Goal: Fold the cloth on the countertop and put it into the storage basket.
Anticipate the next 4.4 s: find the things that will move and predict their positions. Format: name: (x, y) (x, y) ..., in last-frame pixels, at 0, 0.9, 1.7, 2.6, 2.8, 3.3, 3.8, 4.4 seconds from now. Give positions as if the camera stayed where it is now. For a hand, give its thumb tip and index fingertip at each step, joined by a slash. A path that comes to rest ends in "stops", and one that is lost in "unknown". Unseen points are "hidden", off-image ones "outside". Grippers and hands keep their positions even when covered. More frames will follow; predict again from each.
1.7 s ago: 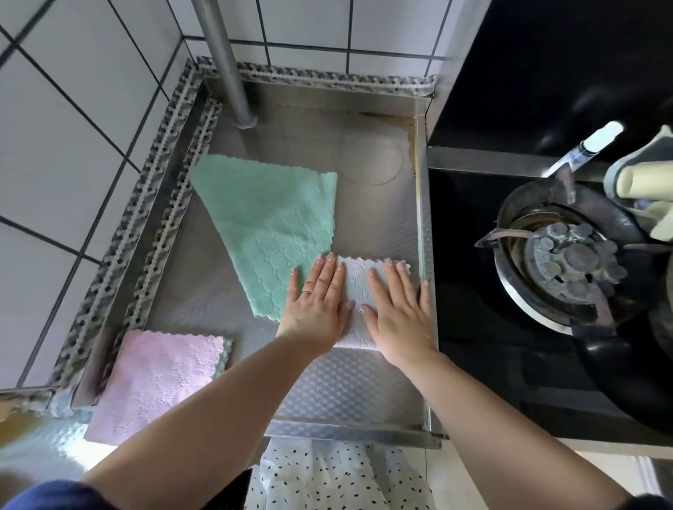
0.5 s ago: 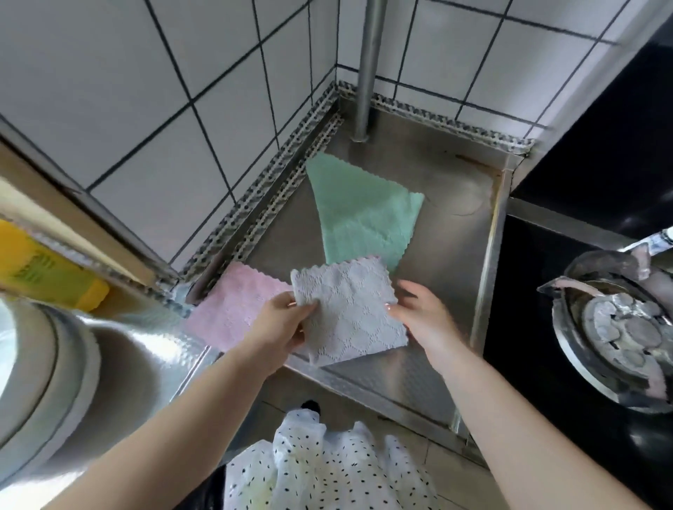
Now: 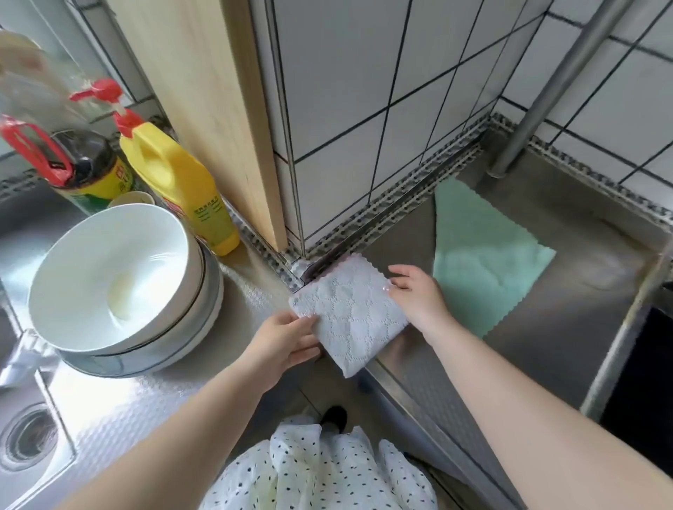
folded light grey cloth: (352, 312) (346, 301) (379, 292) stops
green and pink two-sided cloth: (484, 256) (484, 256) (481, 254) (528, 233) (561, 223) (560, 228) (526, 270) (477, 333)
left hand: (317, 314)/(316, 321) (293, 294)/(287, 301) (445, 318)/(443, 295) (511, 171)/(514, 174) (545, 165)/(524, 171) (524, 140)/(520, 143) (463, 234)/(469, 229) (422, 270)/(430, 254)
right hand: (385, 287)/(387, 268) (392, 290)/(392, 277) (473, 328)/(476, 328) (650, 210)/(665, 209) outside outside (648, 352)/(641, 339) (590, 381)/(584, 391)

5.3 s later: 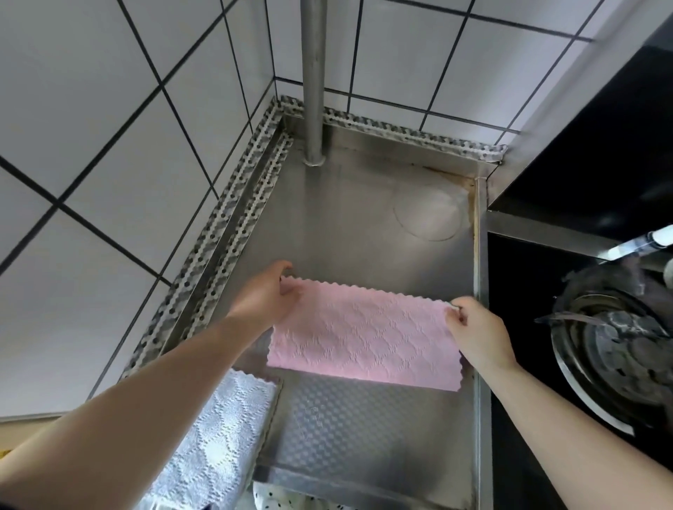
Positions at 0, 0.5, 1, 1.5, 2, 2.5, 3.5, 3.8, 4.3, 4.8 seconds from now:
green and pink two-sided cloth: (366, 332) (366, 334) (371, 336) (359, 336) (368, 354) (368, 356) (374, 299) stops
left hand: (297, 285)/(290, 266) (360, 348)/(362, 321) (360, 345)/(351, 298) (339, 398)/(348, 391) (325, 328)/(333, 327) (316, 379)/(323, 382) (343, 284)/(342, 295) (342, 284)/(336, 280) (364, 296)/(359, 261) (350, 295)/(342, 282)
right hand: (449, 311)/(450, 308) (363, 337)/(368, 303) (394, 348)/(409, 307) (381, 328)/(352, 312) (411, 359)/(397, 345) (414, 427)/(402, 411) (407, 308)/(402, 281) (407, 308)/(406, 285) (379, 302)/(389, 273) (415, 293)/(423, 283)

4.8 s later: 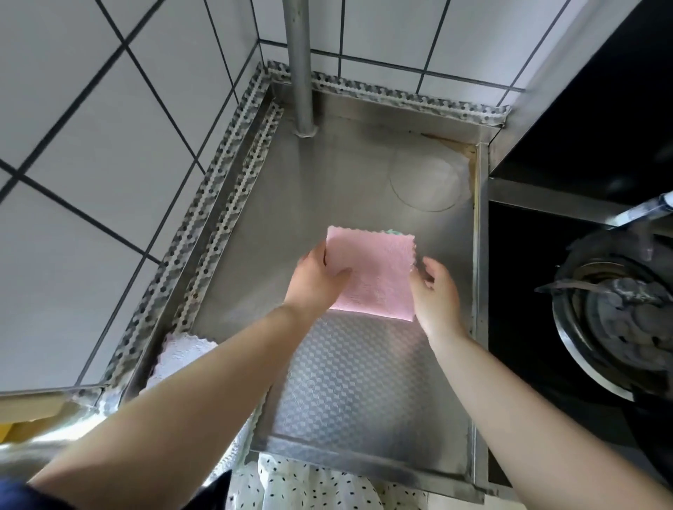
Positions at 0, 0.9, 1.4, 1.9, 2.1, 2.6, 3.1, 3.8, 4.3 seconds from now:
green and pink two-sided cloth: (370, 272) (283, 345) (197, 405) (201, 413) (193, 401) (206, 399) (208, 400) (234, 427) (516, 488)
left hand: (344, 269)/(336, 255) (238, 364)/(230, 352) (150, 452)/(149, 440) (147, 453)/(133, 406) (229, 419)/(175, 389) (193, 420)/(153, 390) (171, 468)/(185, 460) (199, 481)/(222, 450) outside/(471, 480)
right hand: (411, 265)/(420, 255) (314, 329)/(303, 302) (220, 359)/(206, 331) (205, 357)/(174, 334) (200, 404)/(170, 380) (224, 388)/(197, 348) (224, 355)/(233, 329) (273, 389)/(278, 379) outside/(545, 459)

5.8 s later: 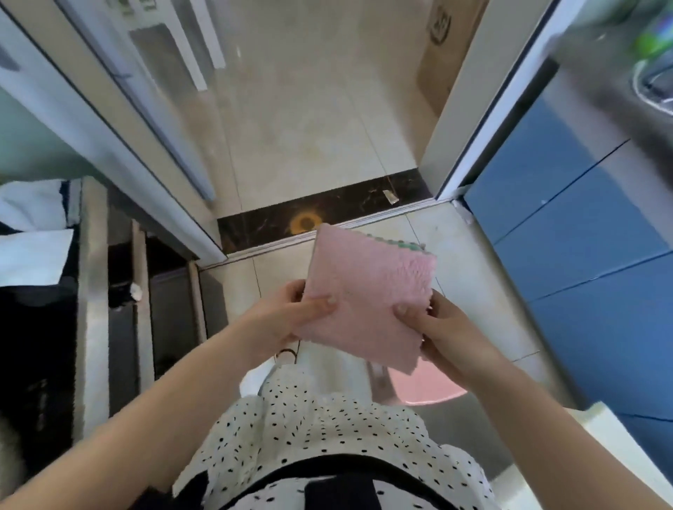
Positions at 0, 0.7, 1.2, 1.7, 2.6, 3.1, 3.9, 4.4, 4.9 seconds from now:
green and pink two-sided cloth: (367, 295) (449, 125) (605, 74) outside outside outside outside outside outside
left hand: (339, 299)/(333, 285) (430, 108)/(434, 122) (594, 52)/(586, 78) outside outside outside outside unknown
right hand: (393, 307)/(390, 286) (457, 139)/(466, 153) (616, 90)/(612, 110) outside outside outside outside outside outside

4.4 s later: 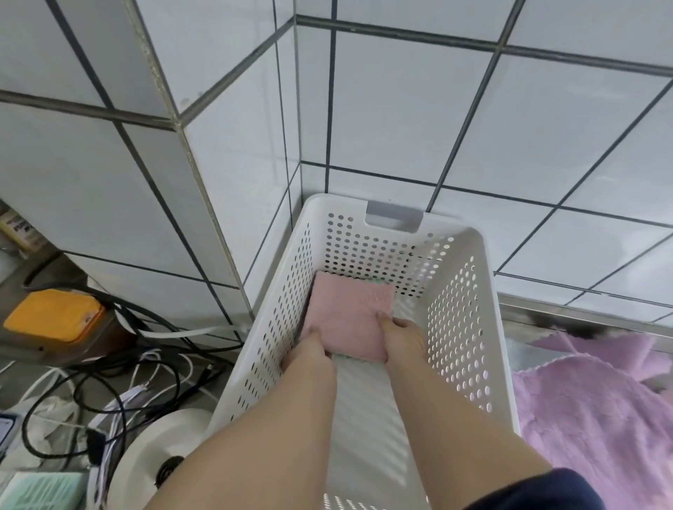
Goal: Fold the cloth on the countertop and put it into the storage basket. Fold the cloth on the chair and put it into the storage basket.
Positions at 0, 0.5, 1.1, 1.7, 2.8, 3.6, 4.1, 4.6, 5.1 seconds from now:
green and pink two-sided cloth: (350, 314) (352, 315) (353, 329) (353, 329) hidden hidden hidden hidden hidden
right hand: (380, 310)/(386, 320) (379, 312)/(393, 319) (420, 300)/(443, 288) unknown

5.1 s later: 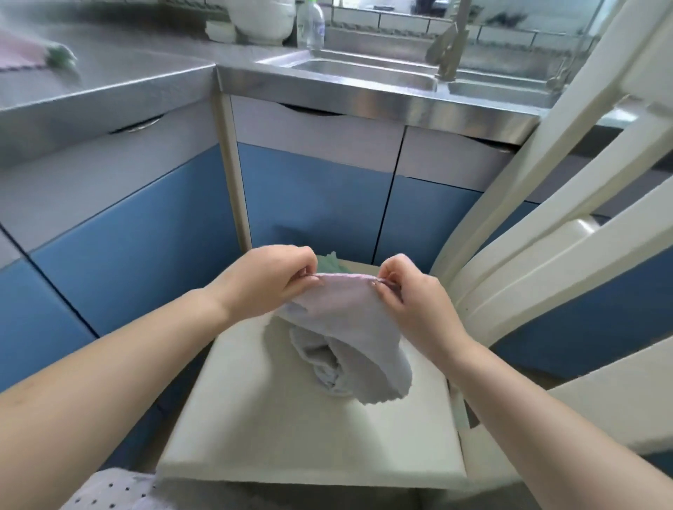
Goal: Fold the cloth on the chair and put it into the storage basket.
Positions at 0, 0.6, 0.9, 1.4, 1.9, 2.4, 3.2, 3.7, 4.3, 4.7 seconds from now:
grey and purple two-sided cloth: (349, 328) (308, 231) (291, 180) (281, 391) (280, 442) (280, 410) (284, 403) (282, 401) (270, 404) (269, 408)
left hand: (312, 274)/(301, 280) (239, 123)/(235, 129) (204, 89)/(205, 91) (211, 427)/(192, 441) (217, 465)/(203, 478) (215, 374)/(206, 356) (219, 365)/(220, 346) (259, 435)/(254, 410) (248, 431)/(258, 393) (200, 434)/(179, 405)
right hand: (374, 280)/(382, 283) (384, 169)/(404, 171) (392, 145)/(396, 137) (354, 431)/(354, 415) (369, 449)/(381, 453) (352, 366)/(356, 366) (359, 346)/(365, 332) (285, 424)/(274, 400) (300, 383)/(291, 370) (270, 360)/(281, 362)

